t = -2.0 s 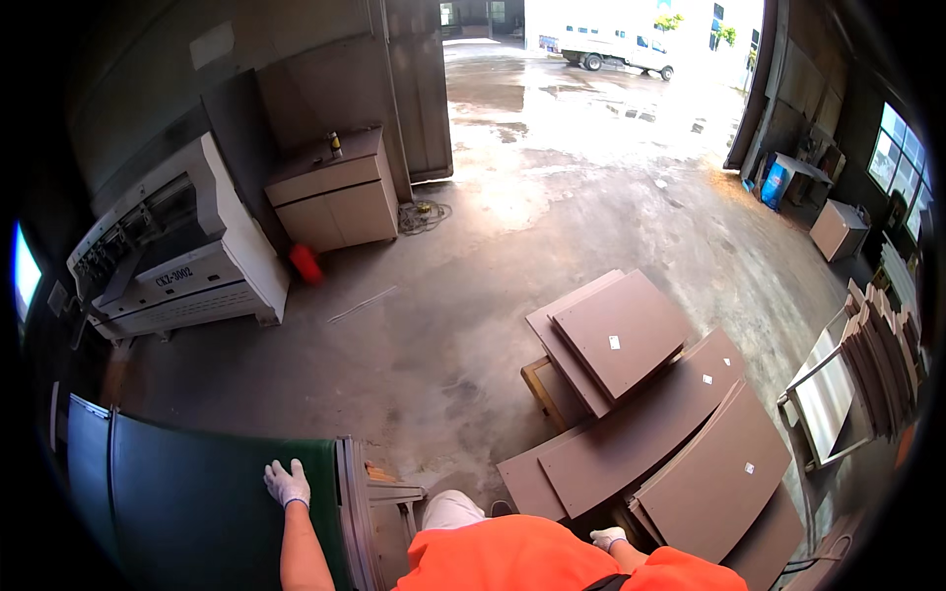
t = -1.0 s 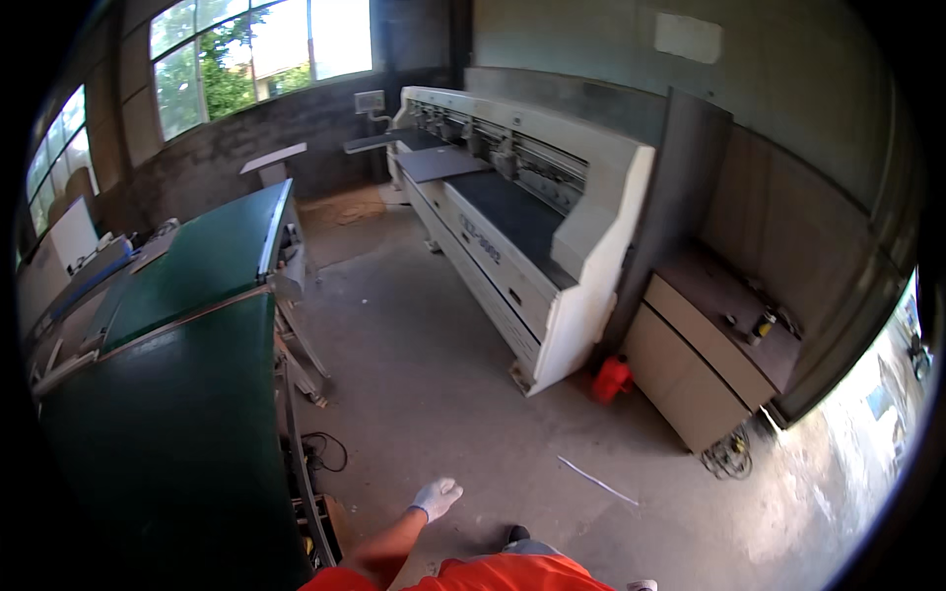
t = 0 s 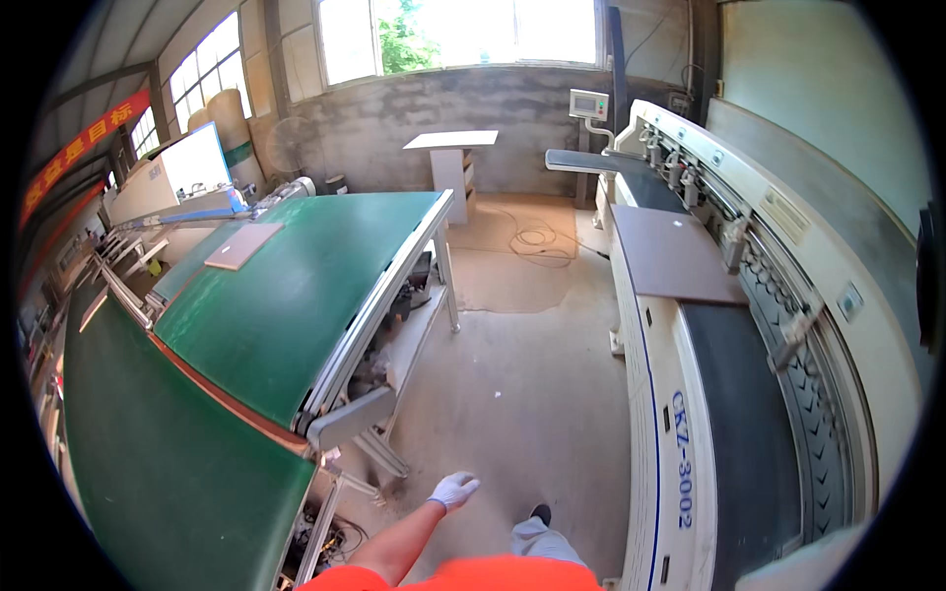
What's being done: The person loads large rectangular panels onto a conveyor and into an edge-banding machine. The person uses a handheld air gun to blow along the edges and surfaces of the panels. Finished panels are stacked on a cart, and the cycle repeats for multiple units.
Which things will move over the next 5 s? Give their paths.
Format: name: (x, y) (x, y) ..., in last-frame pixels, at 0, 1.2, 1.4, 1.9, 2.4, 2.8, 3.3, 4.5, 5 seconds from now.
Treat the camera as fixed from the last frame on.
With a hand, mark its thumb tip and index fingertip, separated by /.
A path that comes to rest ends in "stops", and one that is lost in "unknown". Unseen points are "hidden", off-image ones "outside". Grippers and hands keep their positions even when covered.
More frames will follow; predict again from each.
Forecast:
large mauve panel with white label: (451, 139) (451, 139) (451, 139) (451, 139) (461, 135) (471, 137) (509, 152) (605, 170) (606, 169)
left hand: (479, 481)/(474, 477) (473, 256)/(469, 265) (470, 289)/(467, 298) (445, 218)/(446, 223) (461, 218)/(461, 223) (431, 162)/(424, 162) (453, 161)/(449, 165) (569, 178)/(567, 184) (569, 176)/(569, 180)
right hand: (605, 588)/outside (559, 275)/(560, 275) (561, 239)/(562, 238) (505, 176)/(507, 175) (491, 152)/(491, 156) (498, 162)/(498, 164) (551, 180)/(552, 184) (606, 195)/(606, 201) (611, 182)/(621, 187)

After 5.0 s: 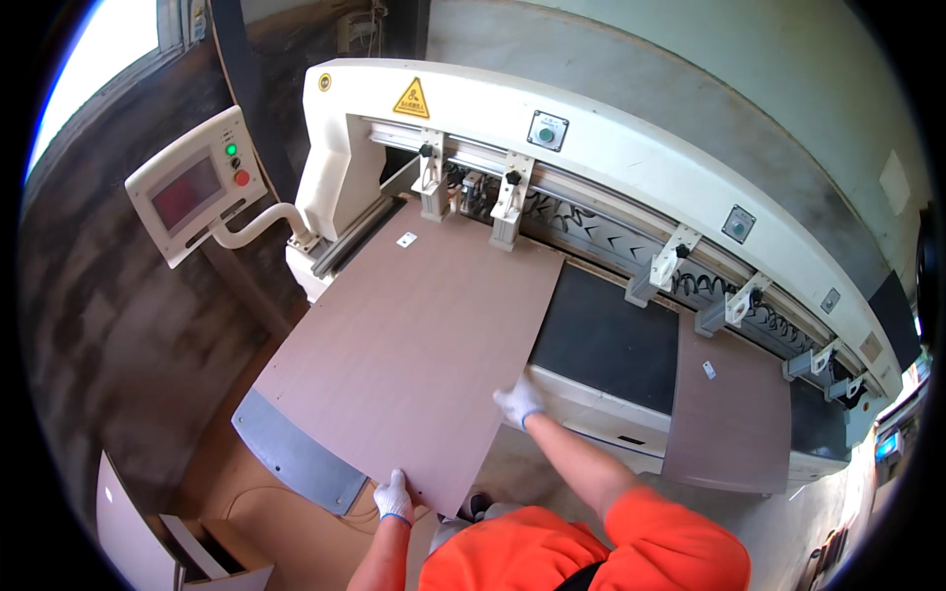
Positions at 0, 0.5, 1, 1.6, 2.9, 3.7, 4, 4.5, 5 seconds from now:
blue and black air gun with hose: (454, 408) (454, 408) (454, 408) (454, 408) (454, 408) (451, 471) (417, 557) hidden hidden
left hand: (398, 470)/(405, 475) (416, 499)/(426, 506) (448, 546)/(455, 548) outside (410, 524)/(413, 525) outside outside unknown
right hand: (495, 390)/(512, 373) (543, 175)/(547, 149) (534, 170)/(537, 145) (427, 519)/(417, 509) (505, 537)/(495, 518) (383, 566)/(387, 569) (394, 581)/(396, 584) outside outside

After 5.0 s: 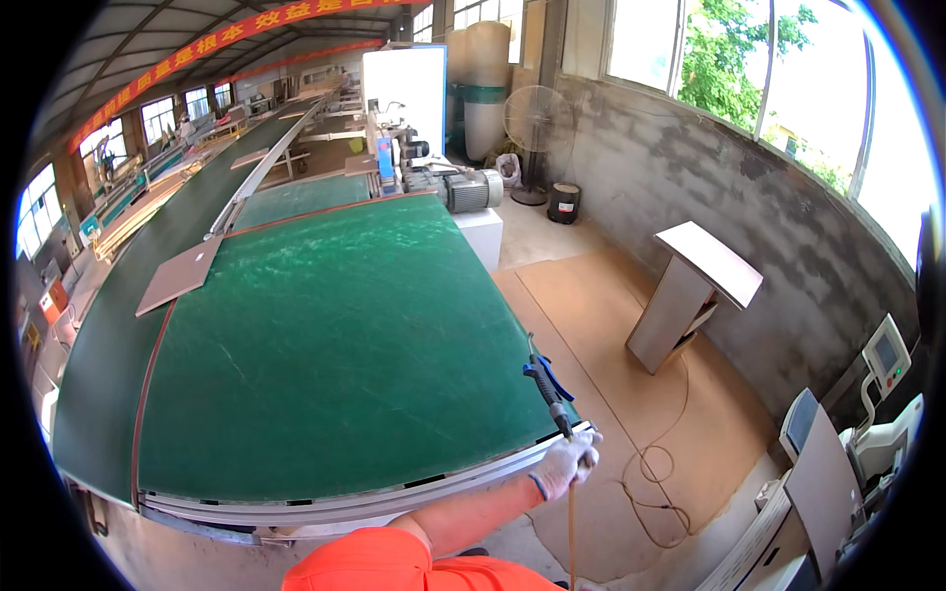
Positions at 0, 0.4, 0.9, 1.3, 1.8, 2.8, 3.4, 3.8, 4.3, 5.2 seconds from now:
blue and black air gun with hose: (548, 384) (661, 499) outside outside outside (745, 576) (743, 586) hidden hidden outside
left hand: (586, 434)/(598, 441) (607, 566)/(611, 559) outside outside (752, 506)/(746, 507) (781, 471)/(777, 468) (779, 476)/(773, 473) (785, 477)/(779, 472) (785, 476)/(779, 472) outside
right hand: (594, 586)/(584, 584) (638, 522)/(679, 501) outside outside outside (804, 545)/(796, 546) (807, 547)/(798, 548) unknown

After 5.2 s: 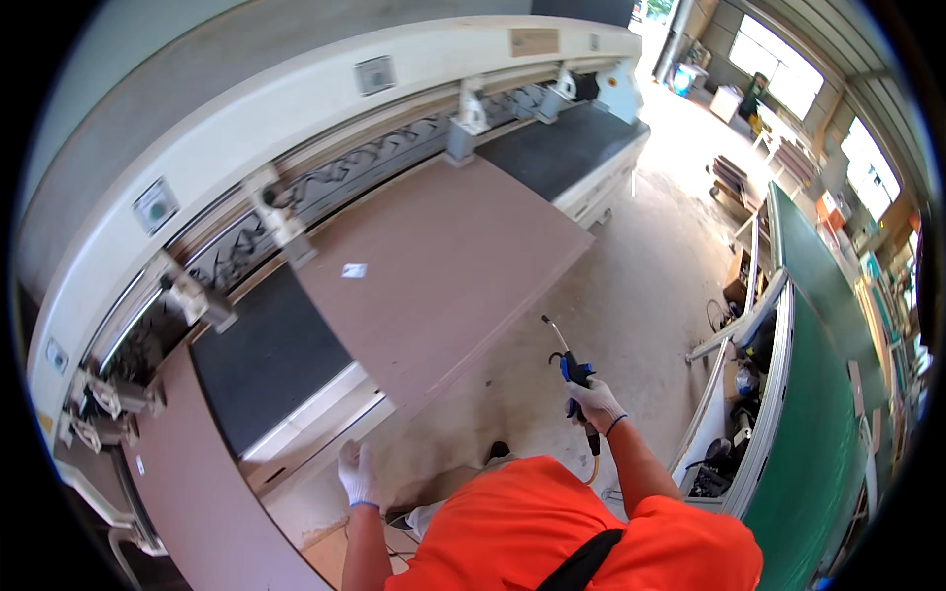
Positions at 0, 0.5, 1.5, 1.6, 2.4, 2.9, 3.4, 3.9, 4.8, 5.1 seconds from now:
smaller mauve panel with white label: (440, 273) (450, 263) (545, 196) (546, 192) (542, 184) stops
blue and black air gun with hose: (576, 377) (629, 312) (613, 221) (608, 224) (471, 341) (366, 369) (339, 351) (340, 334) hidden hidden
left hand: (361, 444)/(354, 439) (364, 376)/(363, 388) (517, 274)/(506, 288) (524, 271)/(512, 285) (552, 541)/(559, 543) (560, 499)/(563, 500) (530, 518)/(532, 517) (530, 473)/(534, 469) (626, 417)/(625, 411) (631, 398)/(631, 391)
right hand: (569, 384)/(573, 390) (625, 318)/(622, 327) (611, 218)/(609, 227) (607, 223)/(605, 232) (482, 349)/(487, 352) (366, 386)/(380, 387) (342, 362)/(355, 363) (328, 338)/(345, 341) (307, 357)/(332, 361) (304, 360)/(326, 368)

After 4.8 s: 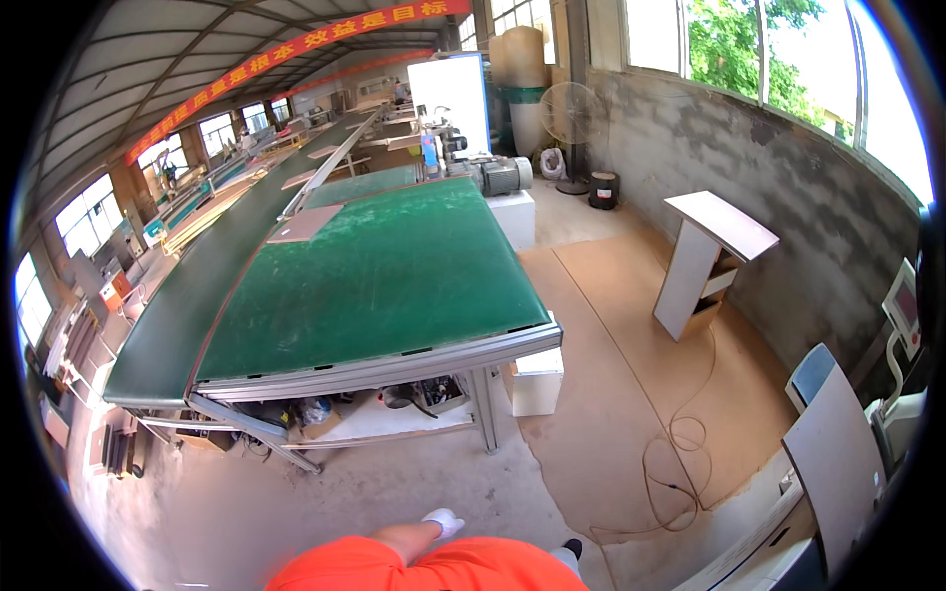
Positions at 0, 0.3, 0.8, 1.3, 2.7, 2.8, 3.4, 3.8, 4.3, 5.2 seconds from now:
large mauve panel with white label: (837, 465) (837, 465) (837, 465) (837, 465) (799, 486) (802, 500) (820, 537) (825, 535) stops
blue and black air gun with hose: hidden hidden hidden outside (721, 566) (715, 565) (727, 581) (752, 570) hidden outside
left hand: (464, 522)/(454, 524) (440, 531)/(429, 533) (515, 513)/(503, 515) (664, 462)/(659, 465) (768, 396)/(762, 412) (780, 423)/(773, 434) (792, 512)/(782, 516) (796, 510)/(787, 514) (752, 481)/(743, 483) (678, 514)/(675, 511)
right hand: outside outside outside outside (731, 564)/(725, 563) (724, 560)/(719, 559) (734, 579)/(730, 574) (758, 565)/(750, 561) unknown

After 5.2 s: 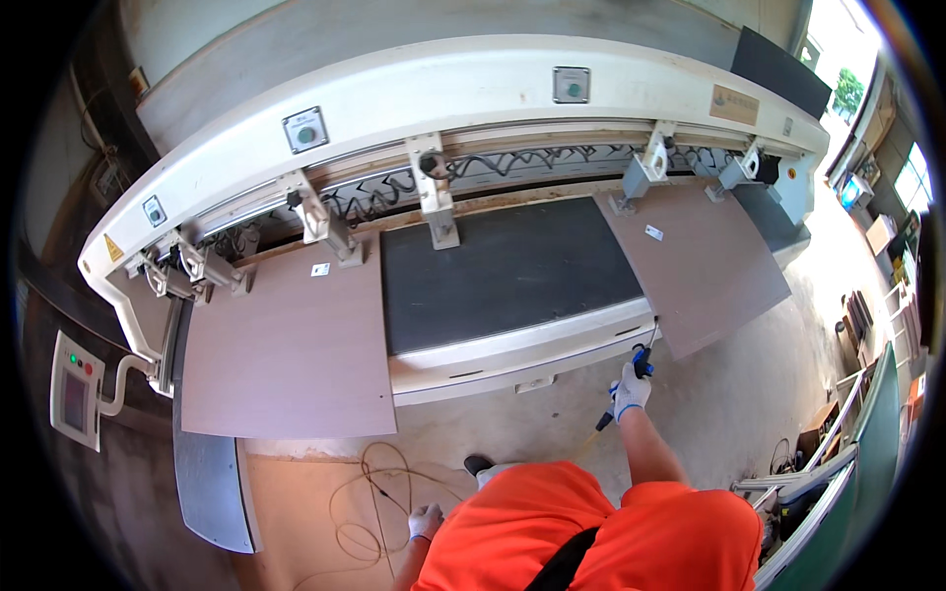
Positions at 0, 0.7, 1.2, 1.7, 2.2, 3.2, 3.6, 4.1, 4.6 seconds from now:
blue and black air gun with hose: (639, 365) (555, 466) (555, 473) (584, 463) outside outside outside outside outside
left hand: (434, 505)/(435, 508) (549, 584)/(548, 585) (619, 545)/(624, 543) (689, 555)/(693, 562) (798, 540)/(809, 538) (821, 518)/(829, 510) stops
right hand: (623, 362)/(623, 371) (566, 478)/(570, 461) (577, 467)/(570, 461) (589, 458)/(585, 448) outside outside outside outside outside

